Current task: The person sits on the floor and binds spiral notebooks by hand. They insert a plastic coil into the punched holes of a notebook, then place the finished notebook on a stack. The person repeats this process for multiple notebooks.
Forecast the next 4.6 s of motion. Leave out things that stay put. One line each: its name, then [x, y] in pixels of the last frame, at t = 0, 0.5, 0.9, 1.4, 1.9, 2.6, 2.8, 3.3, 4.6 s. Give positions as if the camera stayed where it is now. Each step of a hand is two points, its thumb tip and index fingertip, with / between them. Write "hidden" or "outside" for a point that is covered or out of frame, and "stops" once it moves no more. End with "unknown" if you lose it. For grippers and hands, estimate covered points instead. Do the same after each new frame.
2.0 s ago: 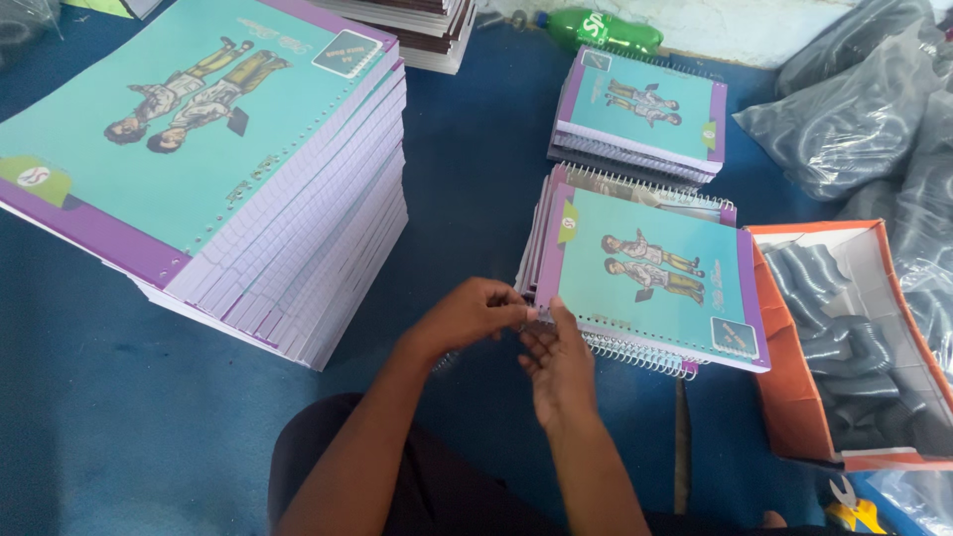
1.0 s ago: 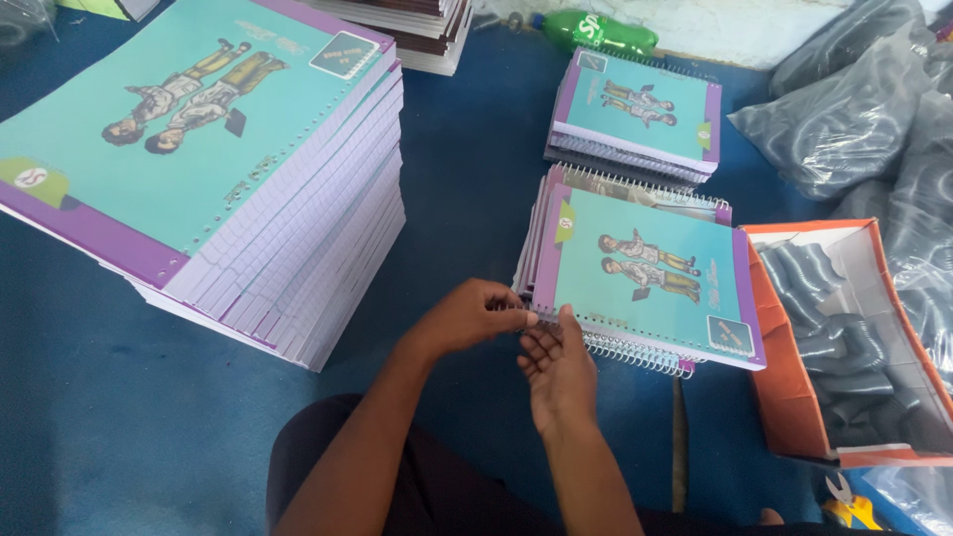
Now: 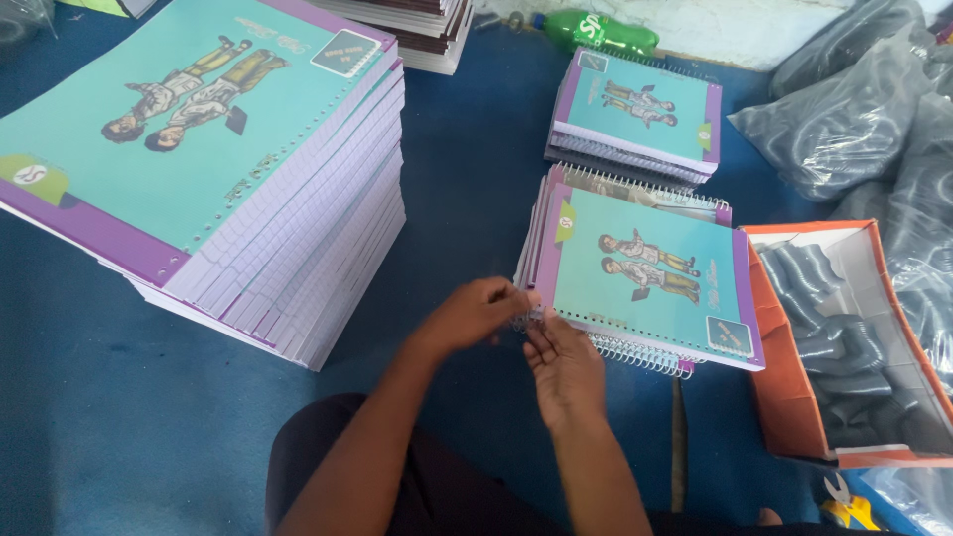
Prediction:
left hand: [533, 303]/[516, 310] [532, 316]/[524, 318] [531, 314]/[519, 315] [528, 330]/[525, 310] [529, 308]/[517, 324] [532, 318]/[523, 323] [533, 304]/[521, 331] [532, 339]/[523, 296] [529, 314]/[525, 313]
right hand: [550, 314]/[551, 316] [565, 301]/[538, 313] [544, 318]/[543, 309] [555, 300]/[537, 326] [574, 312]/[544, 322] [583, 297]/[551, 327] [585, 298]/[552, 315] [563, 308]/[552, 320] [556, 314]/[558, 308]

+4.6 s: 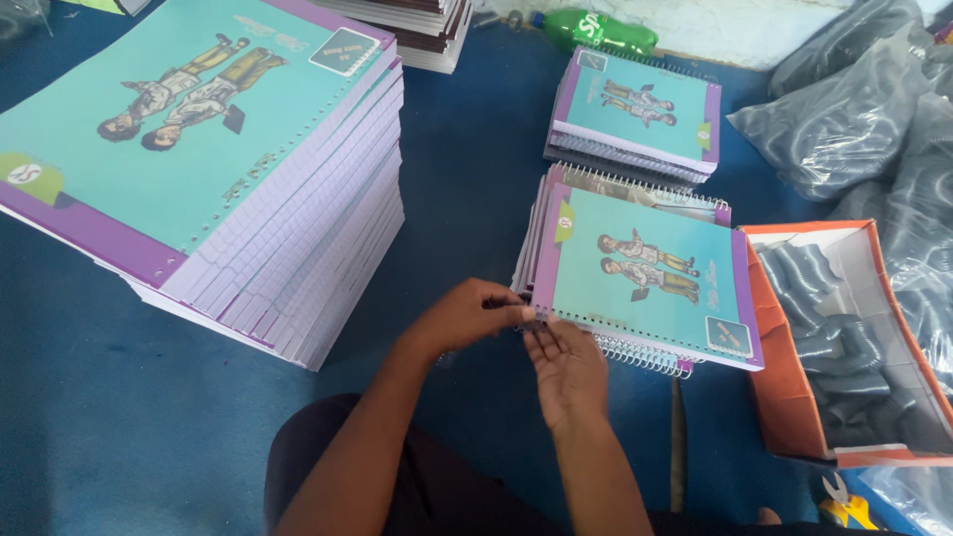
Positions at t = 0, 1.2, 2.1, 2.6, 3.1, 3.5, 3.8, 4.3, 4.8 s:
left hand: [529, 315]/[524, 314] [532, 347]/[529, 303] [530, 317]/[521, 325] [534, 335]/[517, 303] [530, 319]/[523, 321] [532, 337]/[522, 308] [526, 332]/[522, 313] [527, 340]/[520, 296] [531, 317]/[525, 325]
right hand: [556, 315]/[558, 309] [571, 302]/[555, 317] [592, 305]/[548, 321] [558, 311]/[553, 320] [576, 313]/[553, 314] [572, 313]/[555, 324] [577, 304]/[546, 324] [555, 315]/[553, 316] [581, 311]/[558, 318]

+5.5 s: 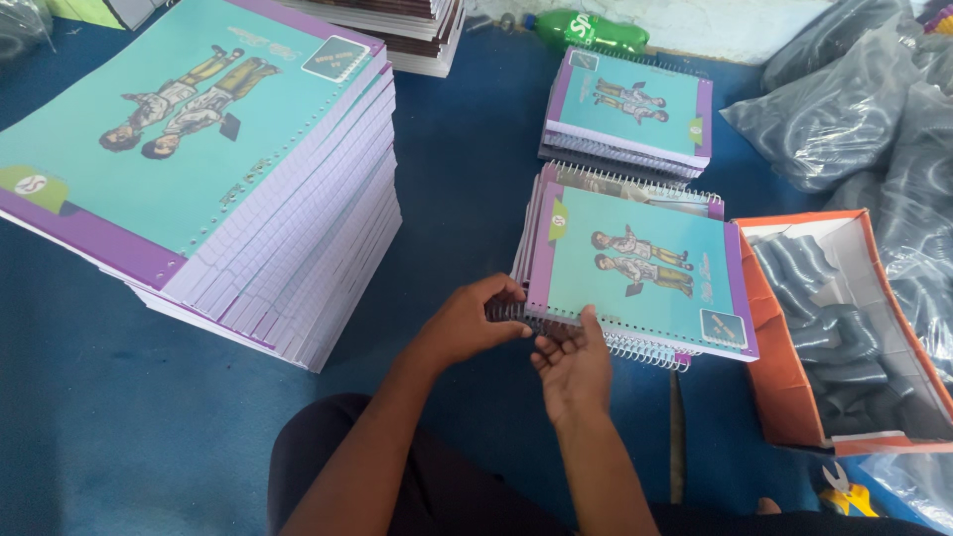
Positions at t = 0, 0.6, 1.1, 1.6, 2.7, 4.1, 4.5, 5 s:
left hand: [527, 335]/[520, 300] [526, 306]/[517, 320] [527, 332]/[517, 306] [528, 311]/[518, 322] [535, 330]/[517, 304] [532, 332]/[518, 296] [523, 322]/[520, 309] [524, 336]/[517, 295]
right hand: [592, 308]/[558, 317] [548, 318]/[557, 303] [567, 297]/[550, 326] [548, 316]/[552, 305] [599, 314]/[562, 321] [562, 307]/[557, 314] [586, 302]/[557, 306] [563, 305]/[555, 317]

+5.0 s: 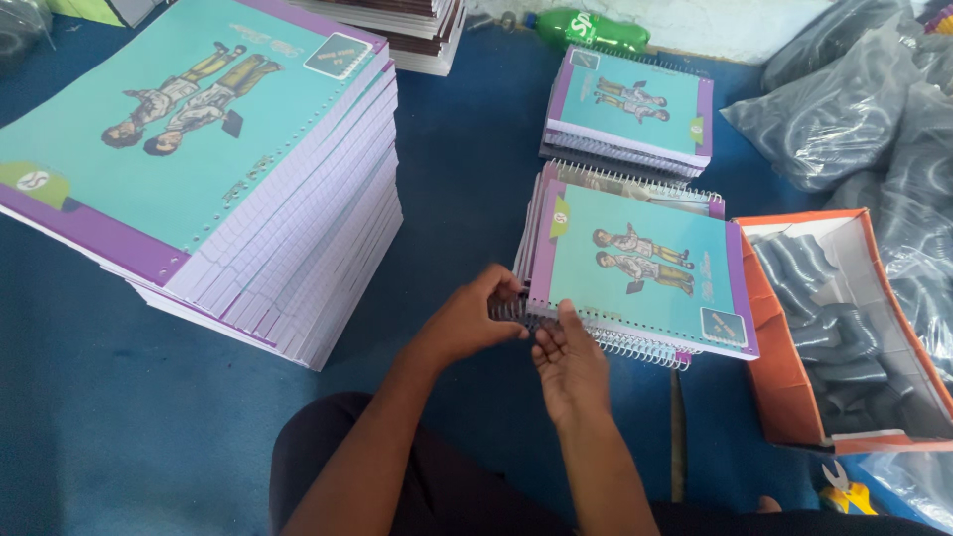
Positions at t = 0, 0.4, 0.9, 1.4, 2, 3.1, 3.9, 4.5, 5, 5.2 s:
left hand: [526, 334]/[519, 292] [530, 311]/[517, 320] [528, 329]/[519, 301] [536, 321]/[520, 302] [546, 333]/[542, 351] [544, 314]/[536, 309] [537, 297]/[540, 308] [543, 303]/[530, 311] [534, 302]/[541, 302] [537, 313]/[536, 298]
right hand: [565, 303]/[558, 315] [574, 307]/[561, 304] [572, 297]/[551, 321] [611, 310]/[573, 327] [616, 305]/[577, 348] [583, 312]/[582, 316] [573, 319]/[582, 310] [589, 304]/[570, 313] [615, 316]/[584, 326] [617, 318]/[585, 321]

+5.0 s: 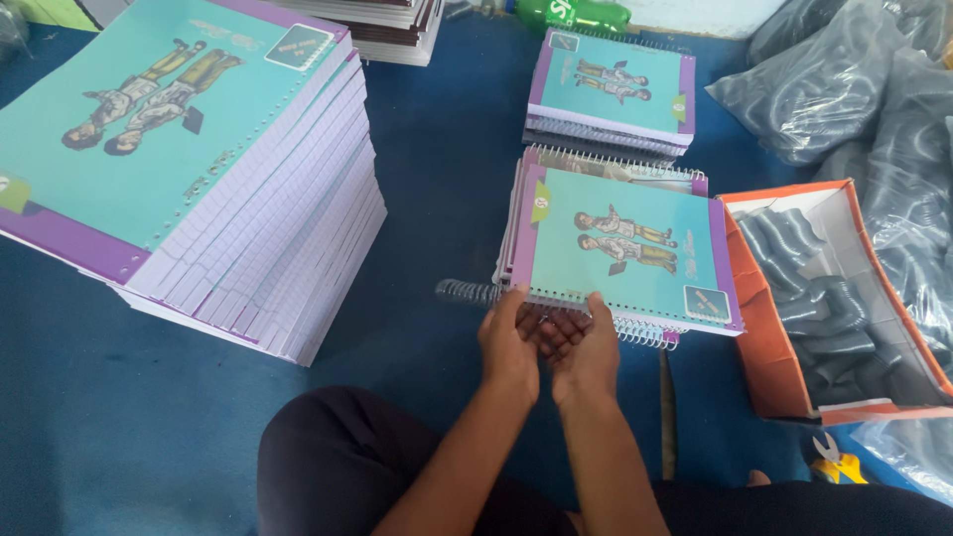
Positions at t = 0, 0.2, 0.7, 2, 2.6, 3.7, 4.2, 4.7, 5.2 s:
left hand: [516, 288]/[524, 288] [519, 298]/[519, 284] [525, 294]/[521, 289] [557, 290]/[564, 299] [553, 287]/[568, 290] [516, 299]/[515, 289] [511, 279]/[516, 294] [518, 281]/[515, 279] [525, 288]/[518, 292]
right hand: [599, 298]/[569, 310] [601, 300]/[569, 304] [601, 296]/[572, 300] [600, 300]/[570, 301] [607, 297]/[575, 317] [589, 309]/[580, 300] [598, 301]/[584, 295] [606, 291]/[577, 308] [598, 292]/[579, 296]

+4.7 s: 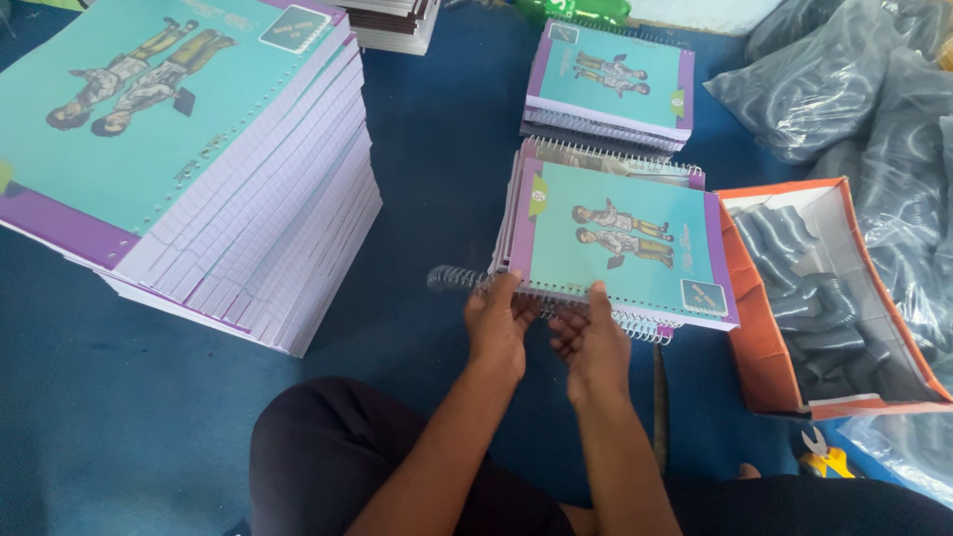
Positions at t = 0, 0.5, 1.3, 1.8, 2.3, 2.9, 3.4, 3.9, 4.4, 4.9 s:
left hand: [514, 274]/[510, 273] [521, 281]/[513, 286] [520, 292]/[513, 287] [518, 276]/[527, 284] [521, 287]/[517, 292] [526, 278]/[524, 284] [530, 292]/[521, 283] [528, 279]/[530, 288] [527, 294]/[519, 284] [527, 287]/[524, 292]
right hand: [601, 285]/[572, 302] [593, 286]/[574, 291] [580, 280]/[566, 306] [564, 297]/[568, 285] [576, 284]/[567, 303] [606, 287]/[570, 311] [597, 274]/[579, 313] [571, 304]/[576, 290] [585, 284]/[570, 301] [567, 301]/[574, 293]

